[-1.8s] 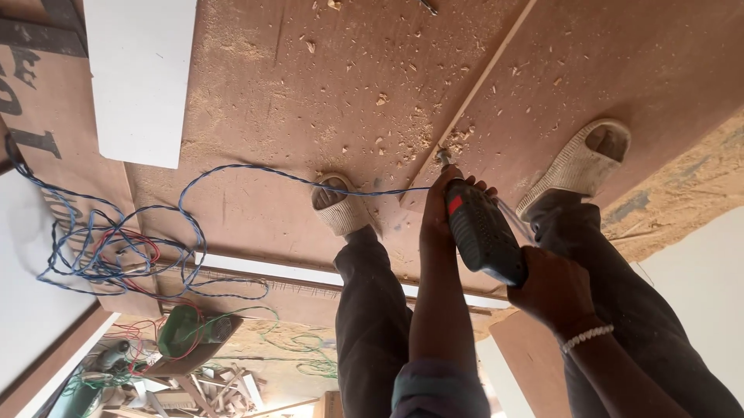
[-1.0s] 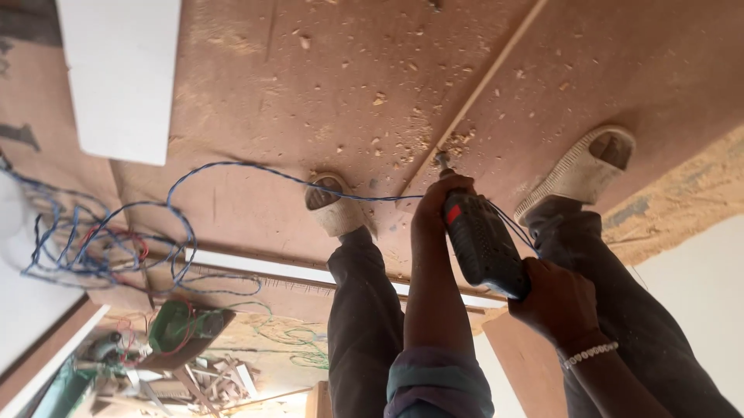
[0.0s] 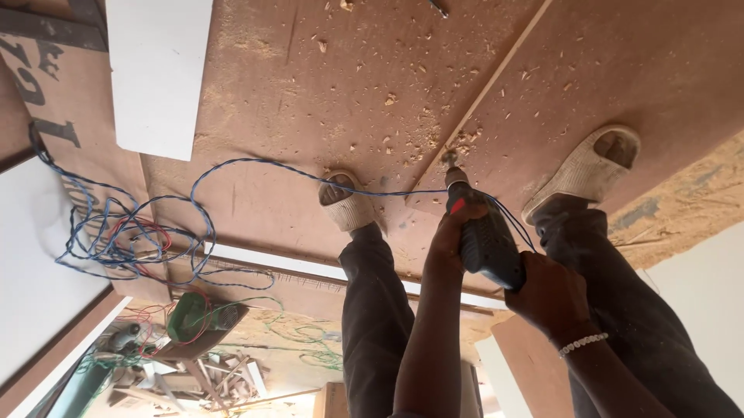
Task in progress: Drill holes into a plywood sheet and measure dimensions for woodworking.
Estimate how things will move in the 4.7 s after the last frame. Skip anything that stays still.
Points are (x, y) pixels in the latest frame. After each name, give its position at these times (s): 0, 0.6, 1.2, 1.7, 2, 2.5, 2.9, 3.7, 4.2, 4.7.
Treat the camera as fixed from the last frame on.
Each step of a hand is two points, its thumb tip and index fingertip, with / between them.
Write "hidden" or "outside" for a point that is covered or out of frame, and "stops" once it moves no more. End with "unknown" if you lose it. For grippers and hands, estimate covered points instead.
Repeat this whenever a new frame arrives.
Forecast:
corded electric drill: (485, 232) (481, 230) (481, 228) (483, 226) (483, 227) (482, 222) (484, 225) (424, 352) outside (244, 328)
left hand: (479, 207)/(485, 201) (479, 206)/(485, 202) (481, 206)/(486, 198) (483, 201)/(492, 197) (484, 203)/(485, 199) (480, 204)/(481, 197) (484, 203)/(484, 197) (426, 333)/(427, 313) outside (267, 346)/(223, 306)
right hand: (513, 286)/(520, 273) (513, 282)/(521, 272) (510, 280)/(520, 271) (512, 278)/(520, 269) (510, 277)/(519, 271) (511, 277)/(519, 268) (510, 280)/(517, 274) (472, 415)/(486, 369) outside (466, 320)/(471, 283)

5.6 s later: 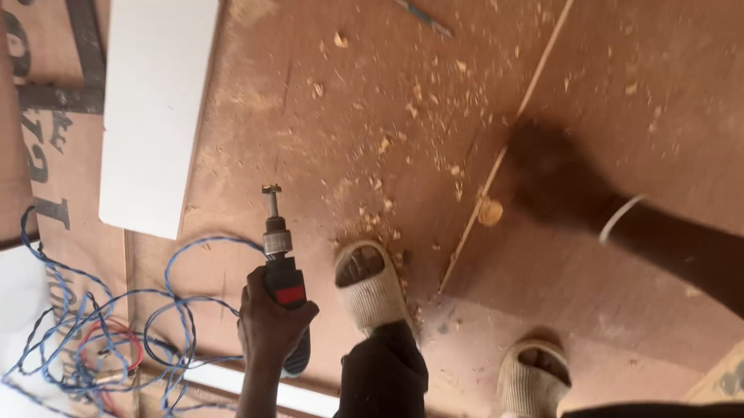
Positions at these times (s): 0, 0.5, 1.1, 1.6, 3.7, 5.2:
corded electric drill: (286, 290) (295, 291) (300, 294) (298, 285) (299, 282) (306, 277)
left hand: (308, 311)/(267, 272) (317, 311)/(273, 280) (325, 300)/(280, 276) (323, 290)/(280, 268) (325, 284)/(281, 264) (329, 285)/(286, 264)
right hand: (499, 248)/(474, 221) (514, 220)/(488, 197) (497, 219)/(481, 208) (528, 198)/(519, 175) (545, 70)/(548, 70) (487, 204)/(463, 192)

